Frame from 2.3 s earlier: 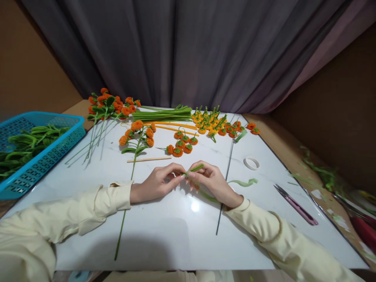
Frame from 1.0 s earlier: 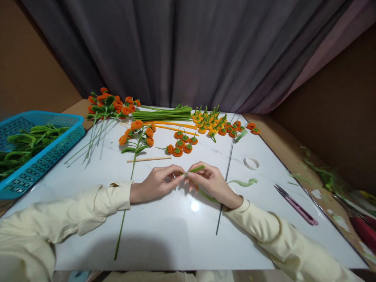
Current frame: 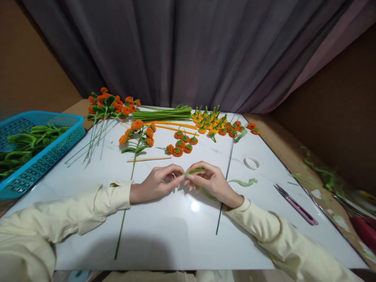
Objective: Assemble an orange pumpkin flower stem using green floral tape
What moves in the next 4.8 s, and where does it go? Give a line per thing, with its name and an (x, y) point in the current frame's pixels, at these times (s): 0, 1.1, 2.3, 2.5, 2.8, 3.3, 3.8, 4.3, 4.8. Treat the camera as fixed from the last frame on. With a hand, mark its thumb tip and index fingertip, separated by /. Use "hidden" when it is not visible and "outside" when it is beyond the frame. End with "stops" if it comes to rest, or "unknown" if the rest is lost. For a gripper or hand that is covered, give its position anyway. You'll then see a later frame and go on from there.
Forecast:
right hand: (189, 176)/(189, 173) (189, 177)/(190, 178) (188, 176)/(190, 184) (188, 176)/(191, 185) (188, 178)/(190, 185) (188, 178)/(188, 181) (186, 177)/(188, 181) (187, 177)/(187, 178) (188, 174)/(187, 178)

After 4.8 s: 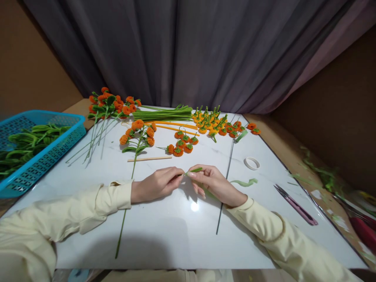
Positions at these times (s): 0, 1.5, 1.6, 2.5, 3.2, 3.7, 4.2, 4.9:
green pipe-cleaner leaf sprig: (193, 171) (187, 181) (187, 182) (196, 178) (188, 181) (195, 179) hidden hidden
light green floral tape strip: (211, 196) (232, 182) (232, 181) (212, 198) (235, 181) stops
left hand: (182, 178)/(186, 178) (186, 180)/(184, 184) (185, 180)/(184, 184) (184, 183)/(187, 184) (186, 179)/(183, 183) (183, 187)/(184, 188) (187, 186)/(183, 197) (186, 187)/(182, 196)
right hand: (189, 173)/(188, 178) (197, 186)/(188, 185) (197, 187)/(188, 184) (190, 180)/(189, 184) (200, 187)/(189, 183) (189, 181)/(187, 185) (200, 183)/(188, 188) (200, 183)/(187, 189)

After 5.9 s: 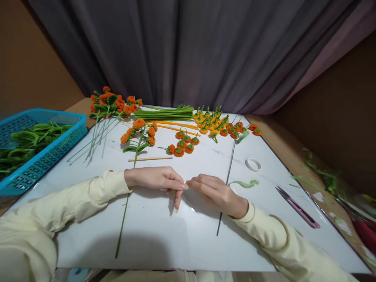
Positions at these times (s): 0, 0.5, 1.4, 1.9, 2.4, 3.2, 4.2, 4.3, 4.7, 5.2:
left hand: (190, 187)/(179, 204) (186, 185)/(178, 190) (184, 187)/(179, 192) (185, 183)/(182, 186) (186, 185)/(182, 190) (184, 186)/(179, 188) (183, 188)/(177, 193) (186, 191)/(179, 191) (179, 186)/(174, 195) (181, 189)/(176, 192)
right hand: (197, 187)/(187, 186) (192, 187)/(186, 188) (193, 189)/(185, 187) (194, 187)/(186, 185) (192, 191)/(185, 190) (194, 192)/(187, 190) (192, 197)/(187, 196) (192, 196)/(187, 195) (190, 195)/(186, 195) (189, 195)/(187, 198)

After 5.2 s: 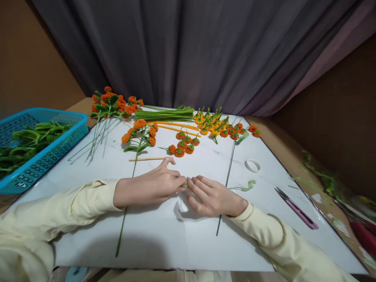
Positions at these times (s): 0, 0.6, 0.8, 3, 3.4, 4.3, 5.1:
light green floral tape strip: (233, 188) (233, 188) (234, 189) (212, 204) stops
pink thread snips: (297, 208) (297, 208) (297, 208) hidden (263, 205) (266, 214) (252, 213)
left hand: (182, 189)/(176, 192) (184, 190)/(182, 188) (185, 189)/(178, 196) (188, 176)/(181, 188) (187, 176)/(179, 188) stops

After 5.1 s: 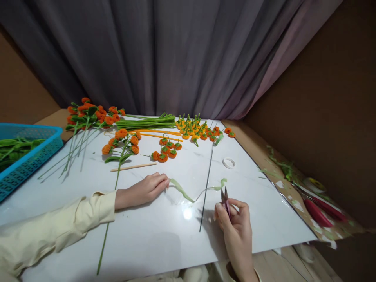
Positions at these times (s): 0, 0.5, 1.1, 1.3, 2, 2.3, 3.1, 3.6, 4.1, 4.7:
pink thread snips: (226, 204) (224, 209) (220, 213) (220, 213) (220, 214) (219, 214) (218, 215) (218, 214) (202, 182) (184, 178)
right hand: (219, 203)/(225, 203) (216, 208)/(220, 206) (213, 211)/(216, 214) (214, 211)/(216, 215) (212, 211)/(215, 215) (212, 212)/(215, 216) (212, 211)/(215, 218) (211, 212)/(214, 218) (198, 187)/(203, 189) (183, 184)/(185, 182)

